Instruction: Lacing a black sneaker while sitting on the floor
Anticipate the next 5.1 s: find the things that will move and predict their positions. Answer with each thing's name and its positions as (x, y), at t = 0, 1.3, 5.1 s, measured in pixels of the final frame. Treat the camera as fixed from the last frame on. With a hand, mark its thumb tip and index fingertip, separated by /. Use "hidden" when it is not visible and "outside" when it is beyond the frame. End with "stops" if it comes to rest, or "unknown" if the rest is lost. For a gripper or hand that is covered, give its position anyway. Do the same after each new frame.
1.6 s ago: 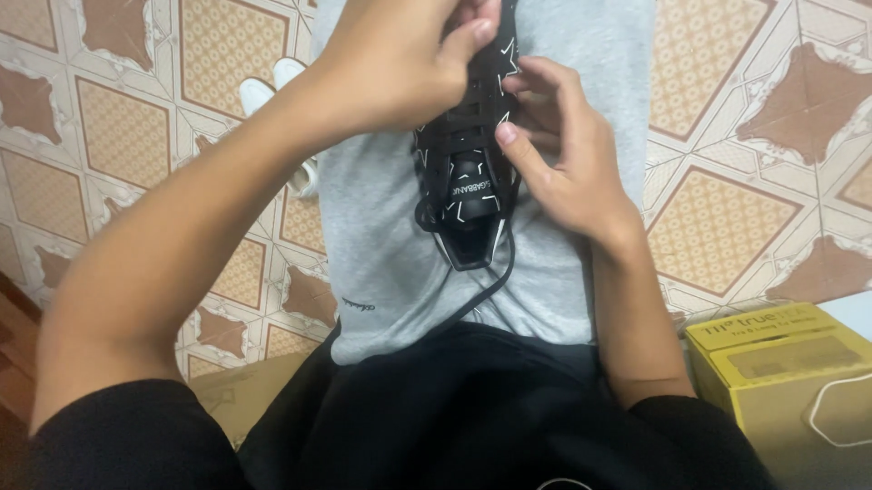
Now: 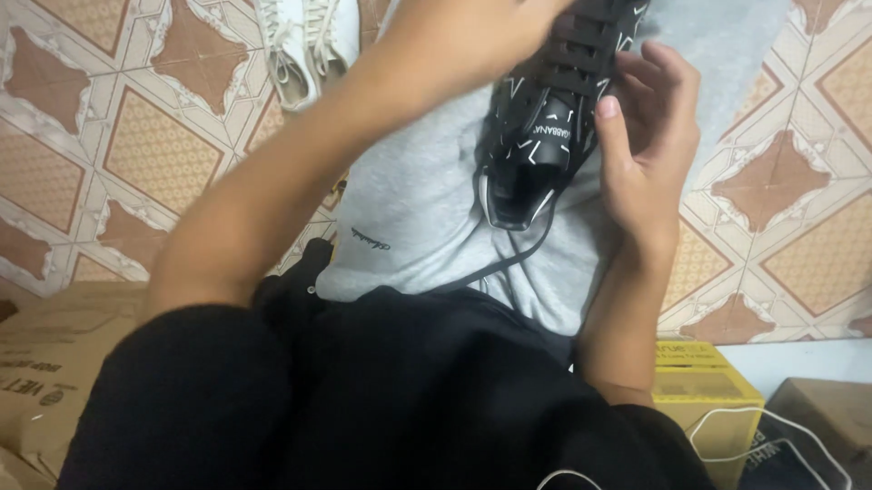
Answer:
black star-patterned sneaker: (556, 109) (535, 144) hidden
right hand: (608, 97)/(648, 50) (553, 142)/(557, 121) unknown

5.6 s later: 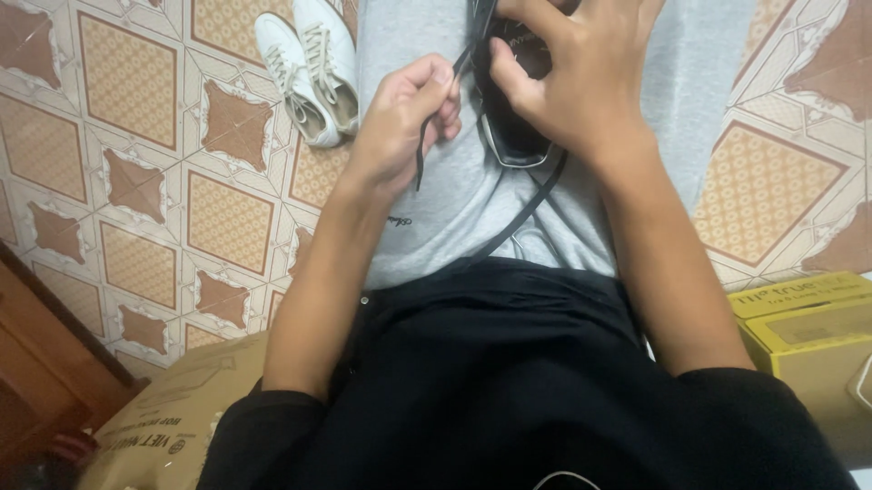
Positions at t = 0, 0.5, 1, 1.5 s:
black flat shoelace: (461, 63) (446, 84) (441, 100) (433, 102)
left hand: (457, 69)/(453, 100) (432, 109)/(428, 140) (420, 140)/(419, 168) (394, 155)/(392, 177)
right hand: (495, 41)/(506, 10) (490, 45)/(499, 16) (489, 44)/(498, 15) (533, 70)/outside

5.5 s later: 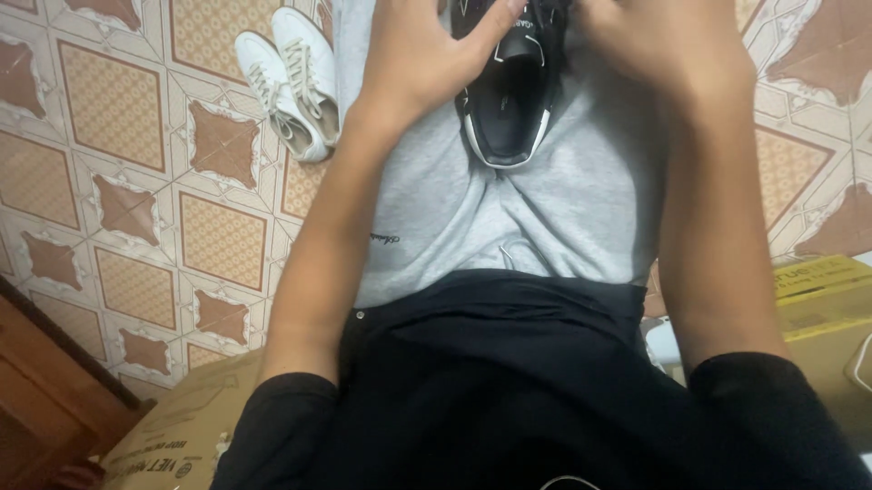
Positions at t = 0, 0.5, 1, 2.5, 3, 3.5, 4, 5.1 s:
black star-patterned sneaker: hidden (508, 64) (504, 46) (513, 46) (507, 47) (511, 42) (514, 38) (511, 31)

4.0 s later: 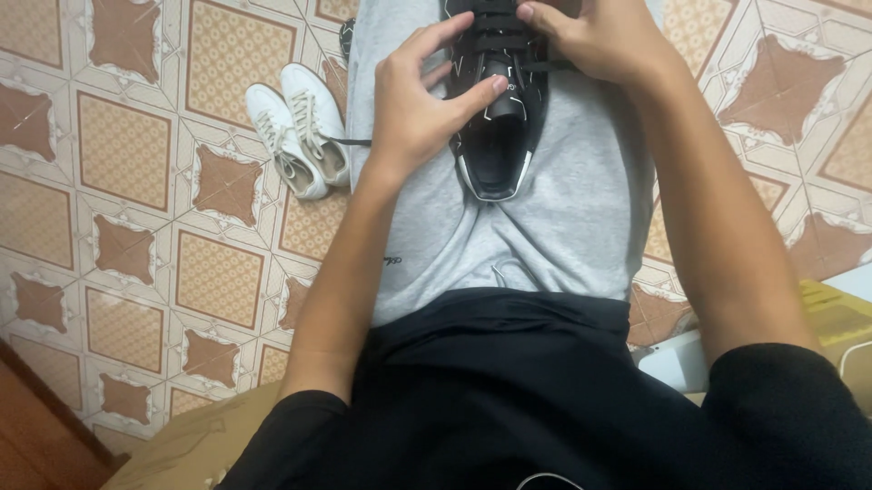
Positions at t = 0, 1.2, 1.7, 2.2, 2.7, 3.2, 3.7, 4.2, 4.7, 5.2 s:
left hand: (504, 81)/(472, 15) (503, 78)/(470, 10) (504, 76)/(476, 14) (504, 72)/(478, 14) (506, 77)/(475, 18) (498, 85)/(459, 19) (505, 78)/(469, 17) (508, 80)/(474, 18) (506, 102)/(469, 29) (504, 98)/(466, 24)

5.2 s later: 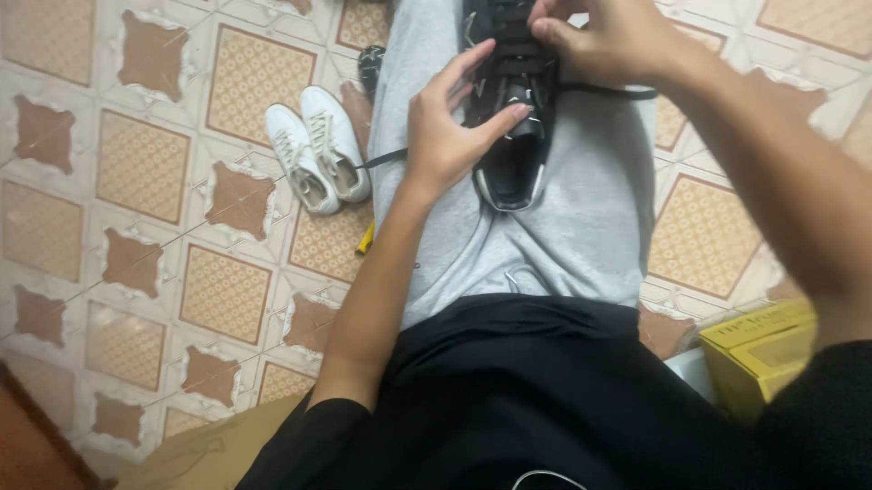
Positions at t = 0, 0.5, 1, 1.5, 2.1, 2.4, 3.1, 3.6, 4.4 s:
right hand: (540, 31)/(538, 40) (544, 53)/(538, 41) (540, 50)/(548, 49) (529, 47)/(537, 48) (535, 44)/(537, 44) (521, 40)/(522, 44) (551, 62)/(552, 60) (545, 60)/(545, 60) (521, 23)/(522, 29)

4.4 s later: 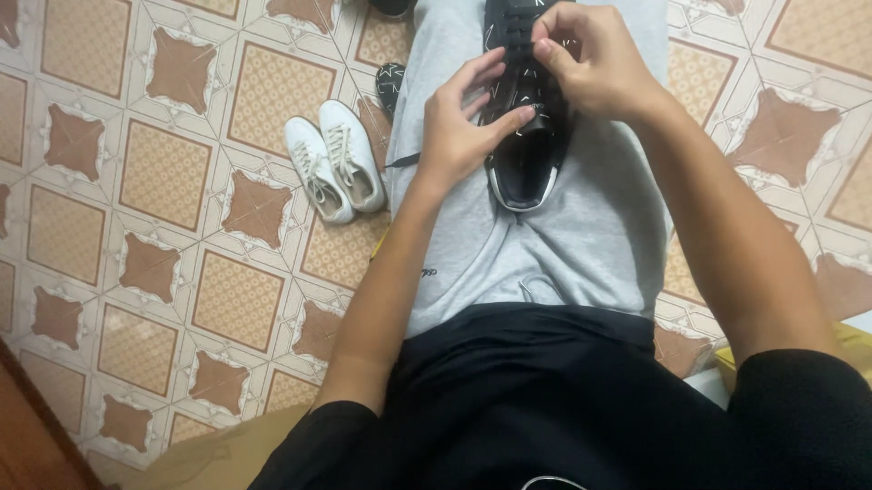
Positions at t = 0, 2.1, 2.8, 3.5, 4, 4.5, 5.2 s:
black flat shoelace: (526, 57) (663, 15) (508, 14) (516, 85) (526, 54) (534, 63) (538, 66)
left hand: (534, 110)/(503, 50) (633, 31)/(634, 32) outside (534, 111)/(524, 79) (510, 85)/(510, 79) (503, 75)/(501, 53) (496, 70)/(489, 55)

